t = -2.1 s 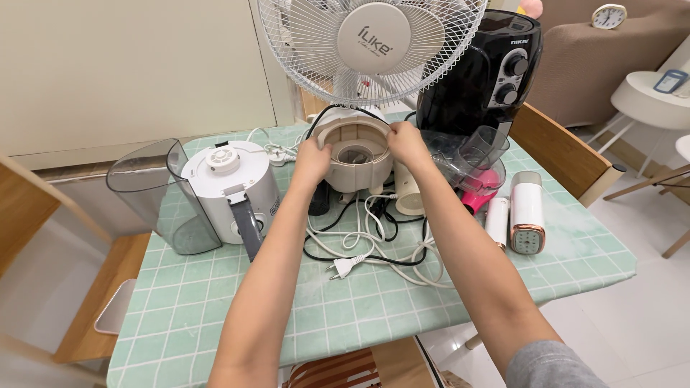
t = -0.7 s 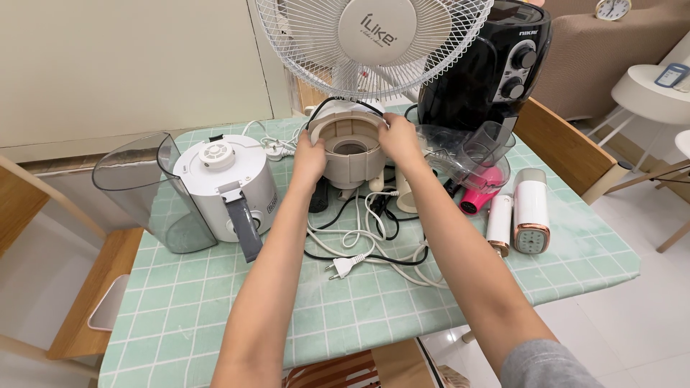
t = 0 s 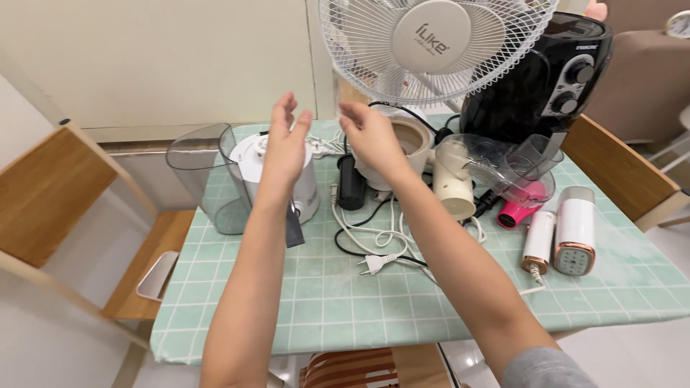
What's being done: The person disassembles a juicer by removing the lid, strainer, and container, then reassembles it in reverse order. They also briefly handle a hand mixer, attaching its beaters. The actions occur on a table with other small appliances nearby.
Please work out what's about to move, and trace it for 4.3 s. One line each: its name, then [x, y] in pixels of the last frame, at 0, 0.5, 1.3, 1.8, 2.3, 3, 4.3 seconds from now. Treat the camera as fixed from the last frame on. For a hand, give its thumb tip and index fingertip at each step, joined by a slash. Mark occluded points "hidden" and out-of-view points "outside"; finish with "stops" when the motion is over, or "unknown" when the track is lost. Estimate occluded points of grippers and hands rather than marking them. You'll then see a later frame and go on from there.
clear grey pulp container: [210, 180] [210, 180] [210, 180] [201, 189] [160, 219] [149, 266] [116, 292]
left hand: [306, 111]/[290, 93] [163, 128]/[156, 114] [171, 169]/[180, 164] [161, 173]/[172, 169] [114, 211]/[137, 199] [103, 256]/[126, 236] [29, 280]/[87, 233]
right hand: [340, 119]/[340, 102] [268, 143]/[267, 126] [234, 174]/[229, 155] [225, 178]/[218, 159] [196, 208]/[185, 185] [191, 250]/[178, 228] [270, 191]/[260, 178]

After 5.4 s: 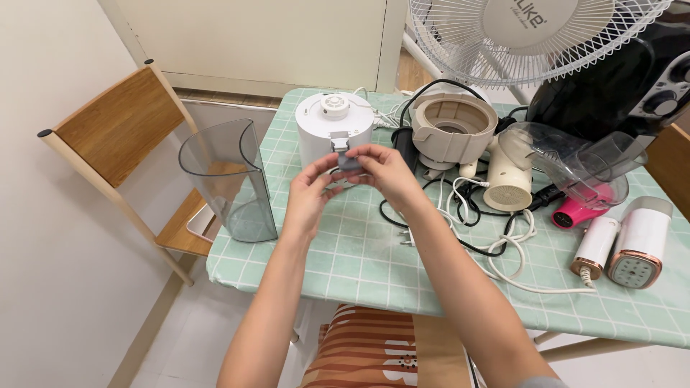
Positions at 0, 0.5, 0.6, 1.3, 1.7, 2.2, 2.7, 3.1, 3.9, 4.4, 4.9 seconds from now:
clear grey pulp container: [231, 182] [231, 182] [231, 182] [231, 182] [231, 182] [231, 182] [231, 182] [231, 182] [230, 175] [252, 120] [265, 125]
dark grey juicer locking latch: [346, 164] [342, 121] [341, 122] [345, 162] [343, 175] stops
left hand: [328, 172]/[337, 157] [330, 125]/[335, 119] [330, 125]/[334, 119] [327, 152]/[339, 155] [327, 169]/[338, 169] [327, 170]/[333, 165] [150, 153]/[173, 115] [122, 179]/[134, 161] [191, 167]/[201, 159] [213, 109]/[225, 105] [230, 114]/[241, 109]
right hand: [358, 157]/[348, 156] [352, 122]/[347, 122] [351, 123]/[346, 123] [359, 153]/[347, 155] [355, 170]/[346, 169] [363, 161]/[354, 159] [334, 122]/[325, 111] [261, 177]/[269, 140] [260, 181]/[250, 146] [280, 131]/[272, 98] [290, 137]/[287, 105]

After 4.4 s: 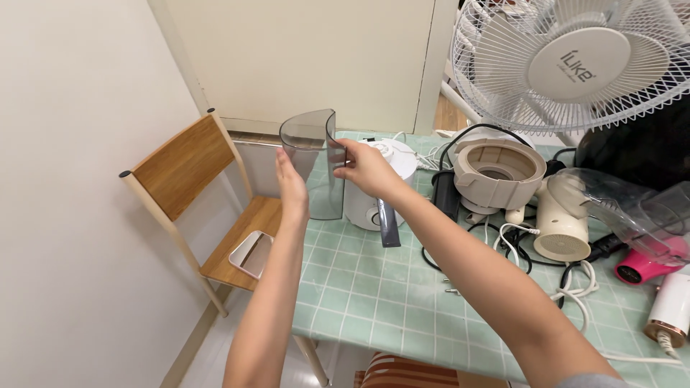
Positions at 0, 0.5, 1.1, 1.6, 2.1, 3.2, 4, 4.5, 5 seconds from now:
beige juicer collector bowl: [498, 172] [498, 172] [498, 172] [498, 172] [498, 172] [497, 166] [496, 155] [466, 136] [395, 124]
clear grey pulp container: [315, 165] [322, 167] [327, 170] [328, 170] [341, 180] stops
left hand: [277, 153]/[283, 147] [289, 156]/[296, 150] [294, 161]/[299, 157] [297, 163]/[299, 158] [280, 152]/[280, 136] [470, 134]/[455, 135] [469, 134]/[446, 143] [430, 116]/[427, 118] [343, 101]/[355, 111]
right hand: [337, 173]/[330, 144] [343, 177]/[341, 149] [347, 184]/[343, 153] [350, 184]/[345, 156] [382, 177]/[382, 141] [517, 187]/[526, 160] [517, 182]/[527, 165] [490, 166]/[501, 147] [418, 147]/[426, 128]

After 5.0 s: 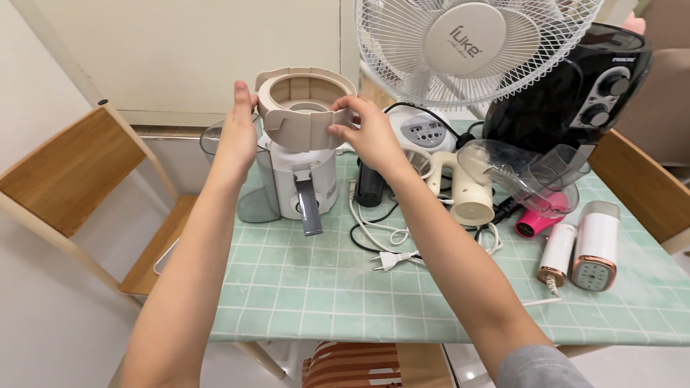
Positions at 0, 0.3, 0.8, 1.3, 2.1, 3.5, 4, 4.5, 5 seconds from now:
beige juicer collector bowl: [305, 108] [291, 113] [286, 118] [287, 124] stops
left hand: [236, 85]/[262, 96] [224, 93]/[244, 105] [230, 93]/[258, 121] [233, 88]/[256, 119] [255, 107]/[251, 129] [252, 109]/[248, 127] [251, 108]/[253, 125] [252, 107]/[252, 126] [252, 103]/[247, 121]
right hand: [328, 131]/[334, 111] [314, 135]/[318, 116] [308, 139]/[312, 120] [307, 146]/[312, 128] [307, 150]/[314, 132] [332, 102]/[329, 95] [329, 101]/[328, 99] [328, 100]/[326, 97] [328, 97]/[326, 94]

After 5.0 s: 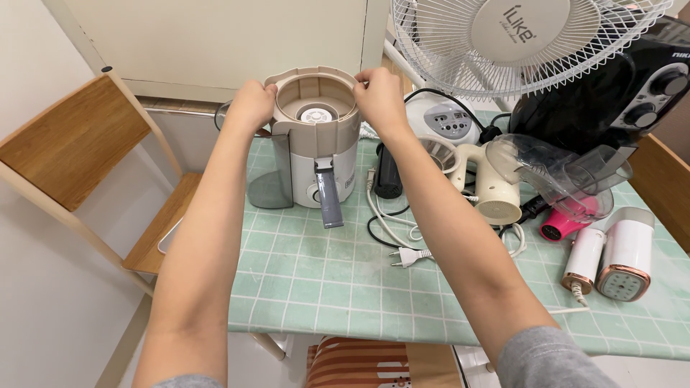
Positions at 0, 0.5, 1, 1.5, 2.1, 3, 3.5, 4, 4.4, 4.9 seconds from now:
beige juicer collector bowl: [315, 111] [315, 112] [315, 110] [316, 112] [315, 112] [334, 123] stops
white-rimmed metal mesh strainer: [440, 154] [440, 154] [440, 154] [440, 154] [440, 154] [440, 154] [440, 154] [440, 154] [453, 166] [446, 163]
left hand: [275, 84]/[267, 103] [276, 86]/[271, 106] [274, 85]/[268, 108] [276, 85]/[270, 107] [277, 83]/[273, 109] [272, 49]/[264, 81] [388, 62]/[375, 66] [453, 117]/[434, 113] [448, 143]/[428, 136] [429, 157]/[410, 137]
right hand: [360, 83]/[357, 79] [360, 84]/[358, 80] [360, 83]/[357, 80] [361, 85]/[359, 84] [359, 85]/[358, 84] [391, 76]/[388, 80] [458, 94]/[452, 94] [479, 135]/[475, 138] [472, 149]/[473, 147] [470, 156]/[473, 151]

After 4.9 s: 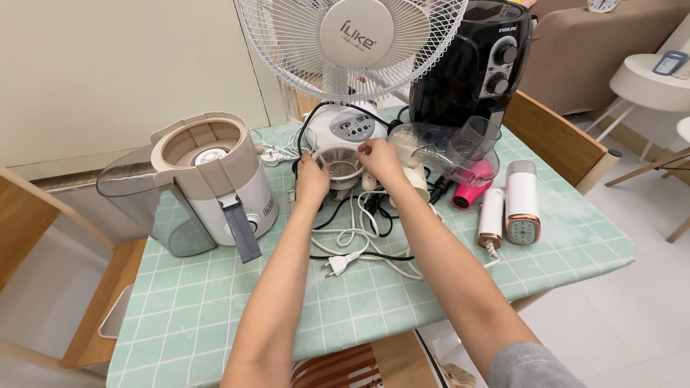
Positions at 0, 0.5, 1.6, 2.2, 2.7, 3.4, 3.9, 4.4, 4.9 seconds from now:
white-rimmed metal mesh strainer: [340, 167] [339, 164] [202, 108] [193, 140] [197, 145] stops
left hand: [326, 166]/[305, 152] [322, 170]/[300, 145] [168, 105]/[137, 81] [164, 148]/[138, 127] [166, 152]/[145, 135] [162, 154]/[155, 149] [164, 159]/[159, 157] [161, 150]/[158, 143] [167, 144]/[165, 140]
right hand: [359, 155]/[362, 150] [360, 159]/[361, 144] [241, 99]/[235, 83] [227, 129]/[219, 117] [227, 134]/[219, 121] [230, 131]/[226, 124] [229, 132]/[226, 126] [227, 137]/[230, 135] [200, 150]/[216, 153]

